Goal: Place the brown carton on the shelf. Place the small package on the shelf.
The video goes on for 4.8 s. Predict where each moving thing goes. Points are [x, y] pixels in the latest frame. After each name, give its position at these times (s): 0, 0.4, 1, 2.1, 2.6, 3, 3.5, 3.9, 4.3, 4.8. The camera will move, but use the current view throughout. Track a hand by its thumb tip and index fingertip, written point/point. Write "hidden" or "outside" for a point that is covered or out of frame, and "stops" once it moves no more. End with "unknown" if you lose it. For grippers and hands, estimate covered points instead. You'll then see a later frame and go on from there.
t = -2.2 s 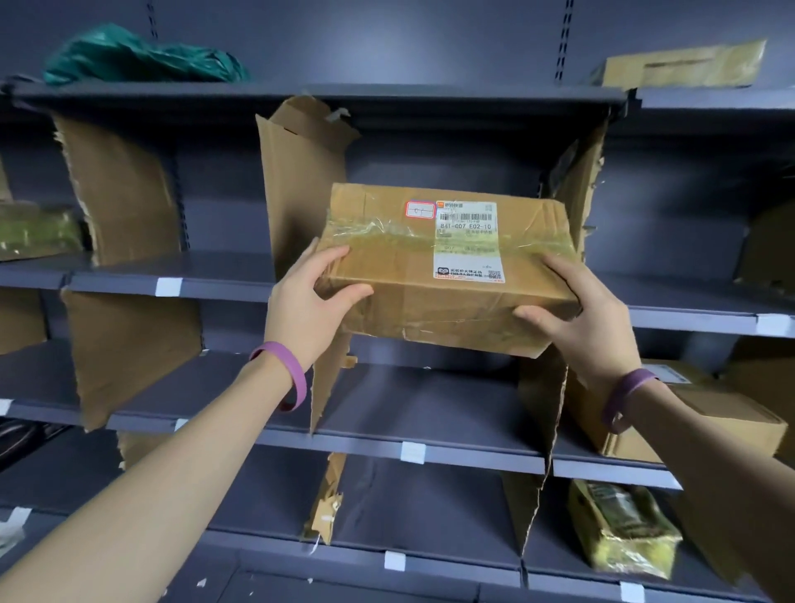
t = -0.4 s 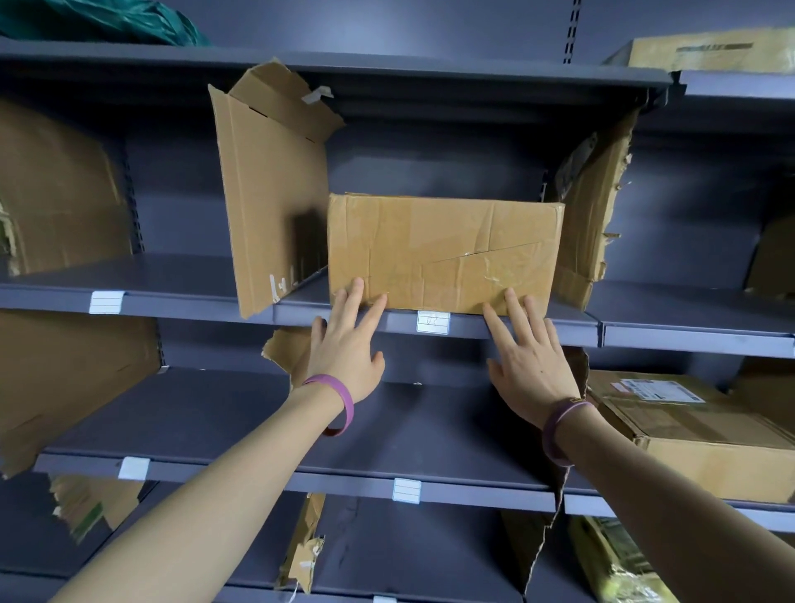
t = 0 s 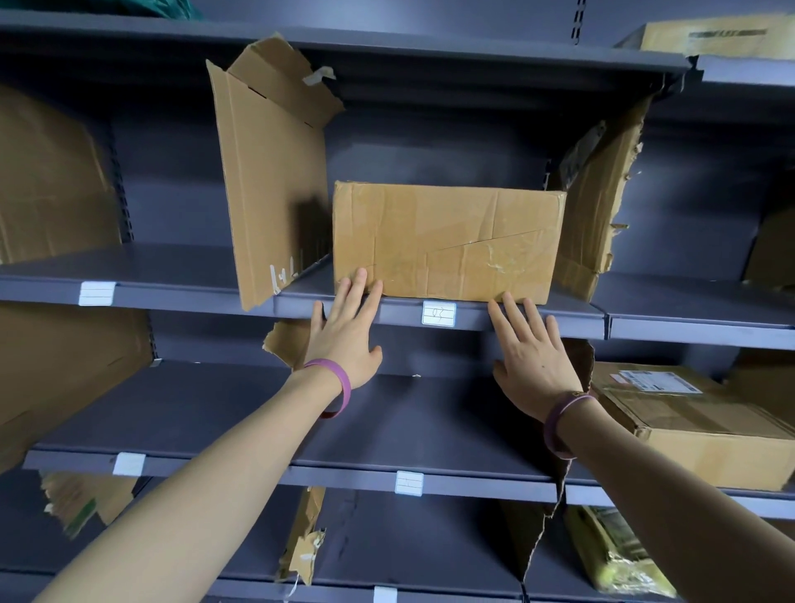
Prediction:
left hand: [376, 342]/[375, 278] [443, 385]/[450, 326] outside unknown
right hand: [503, 359]/[494, 300] [542, 410]/[535, 347] outside unknown

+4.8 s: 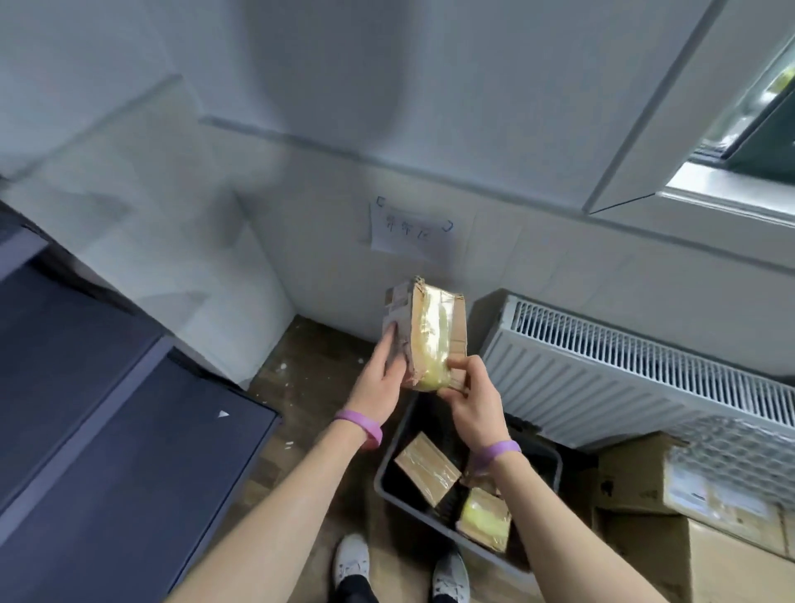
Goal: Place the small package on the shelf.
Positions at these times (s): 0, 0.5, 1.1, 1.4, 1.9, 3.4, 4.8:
small yellow-taped package: [426, 334] [405, 324] [269, 332] outside hidden hidden hidden
left hand: [405, 349]/[397, 317] [397, 364]/[374, 310] [270, 386]/[222, 332] outside unknown
right hand: [440, 390]/[444, 367] [420, 367]/[424, 335] [310, 388]/[291, 303] [82, 509]/outside unknown

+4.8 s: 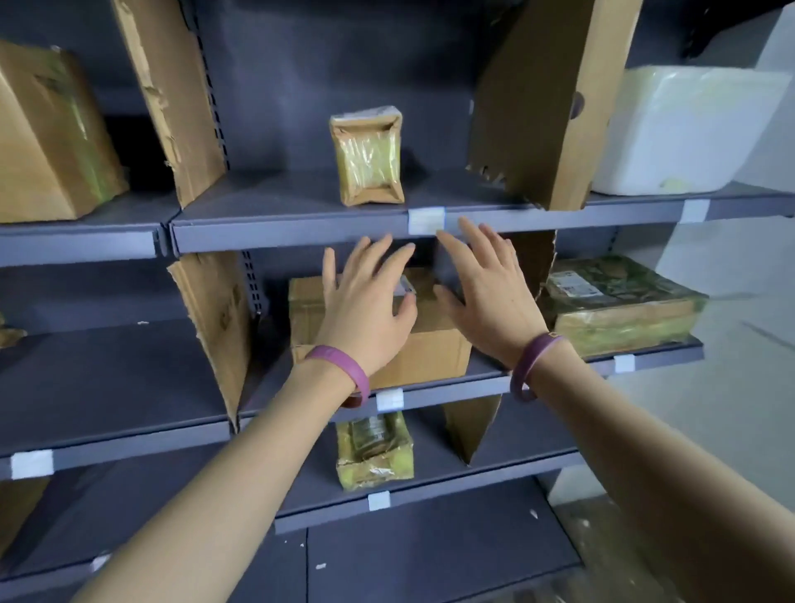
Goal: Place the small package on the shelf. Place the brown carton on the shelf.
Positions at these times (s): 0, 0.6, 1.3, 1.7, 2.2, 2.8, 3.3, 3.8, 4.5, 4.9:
oblong brown carton with shipping label: outside outside outside outside outside outside outside outside [717, 398] [664, 375]
left hand: [408, 289]/[408, 240] outside outside outside outside outside outside outside outside [787, 529]/[786, 487]
right hand: [441, 284]/[445, 235] outside outside outside outside outside outside outside outside outside

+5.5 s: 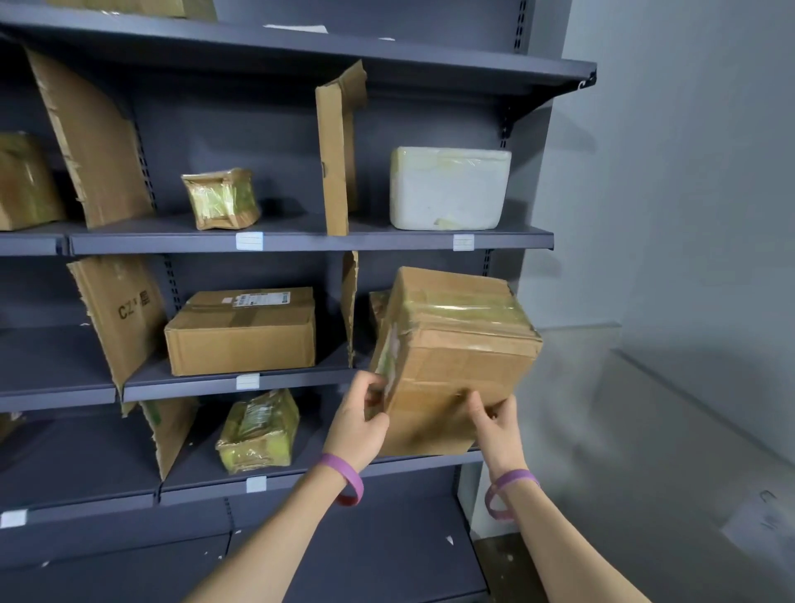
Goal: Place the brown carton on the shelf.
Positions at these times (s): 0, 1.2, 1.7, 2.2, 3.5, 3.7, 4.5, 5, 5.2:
oblong brown carton with shipping label: [447, 361] [408, 430] [385, 427] [349, 457] [257, 404] [262, 396] [13, 470] outside outside
left hand: [376, 417]/[392, 388] [395, 450]/[374, 378] [344, 441]/[318, 411] [317, 446]/[308, 409] [256, 471]/[206, 407] [244, 464]/[211, 406] [16, 585]/outside outside outside
right hand: [462, 392]/[479, 383] [417, 397]/[468, 354] [420, 411]/[459, 397] [386, 451]/[394, 411] [295, 460]/[304, 423] [287, 468]/[306, 403] [58, 593]/[57, 464] outside outside

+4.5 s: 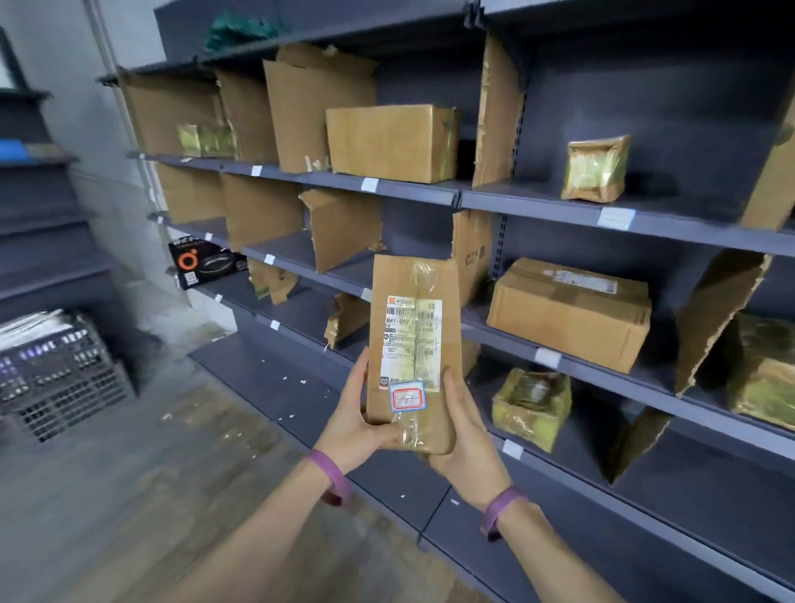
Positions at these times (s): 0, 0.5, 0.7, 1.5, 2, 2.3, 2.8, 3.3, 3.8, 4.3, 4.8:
oblong brown carton with shipping label: [414, 352] [247, 311] [191, 299] [165, 251] [160, 228] [134, 223] [92, 212] [83, 202] [93, 195] [120, 188] [131, 188]
left hand: [409, 429]/[380, 347] [248, 370]/[219, 316] [186, 344]/[169, 305] [139, 301]/[135, 279] [148, 279]/[144, 259] [126, 265]/[125, 250] [84, 249]/[88, 238] [75, 233]/[80, 224] [76, 221]/[87, 216] [110, 208]/[120, 201] [134, 199]/[137, 193]
right hand: [416, 448]/[443, 363] [274, 393]/[273, 332] [224, 373]/[221, 318] [176, 303]/[186, 263] [168, 275]/[177, 241] [141, 263]/[145, 231] [101, 249]/[102, 219] [92, 233]/[96, 209] [100, 225]/[104, 201] [119, 210]/[127, 192] [132, 199]/[143, 189]

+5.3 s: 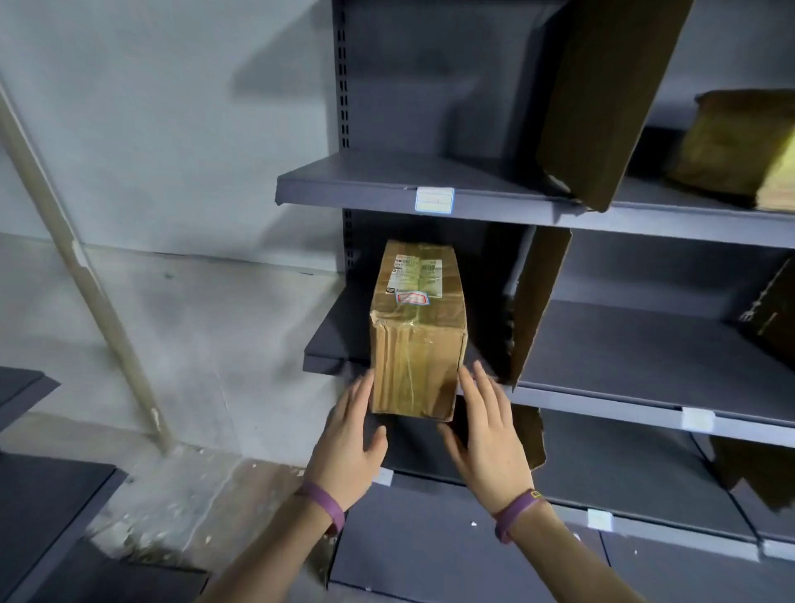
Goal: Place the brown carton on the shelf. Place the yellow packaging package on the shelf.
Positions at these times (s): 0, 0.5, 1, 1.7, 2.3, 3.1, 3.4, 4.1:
oblong brown carton with shipping label: [417, 333] [418, 321] [414, 293] [413, 294] hidden hidden hidden hidden
left hand: [383, 426]/[374, 369] [379, 420]/[385, 367] [380, 382]/[387, 333] [468, 438]/[474, 397] outside unknown
right hand: [441, 421]/[464, 367] [430, 431]/[443, 380] [428, 387]/[434, 341] [489, 454]/[506, 401] outside unknown

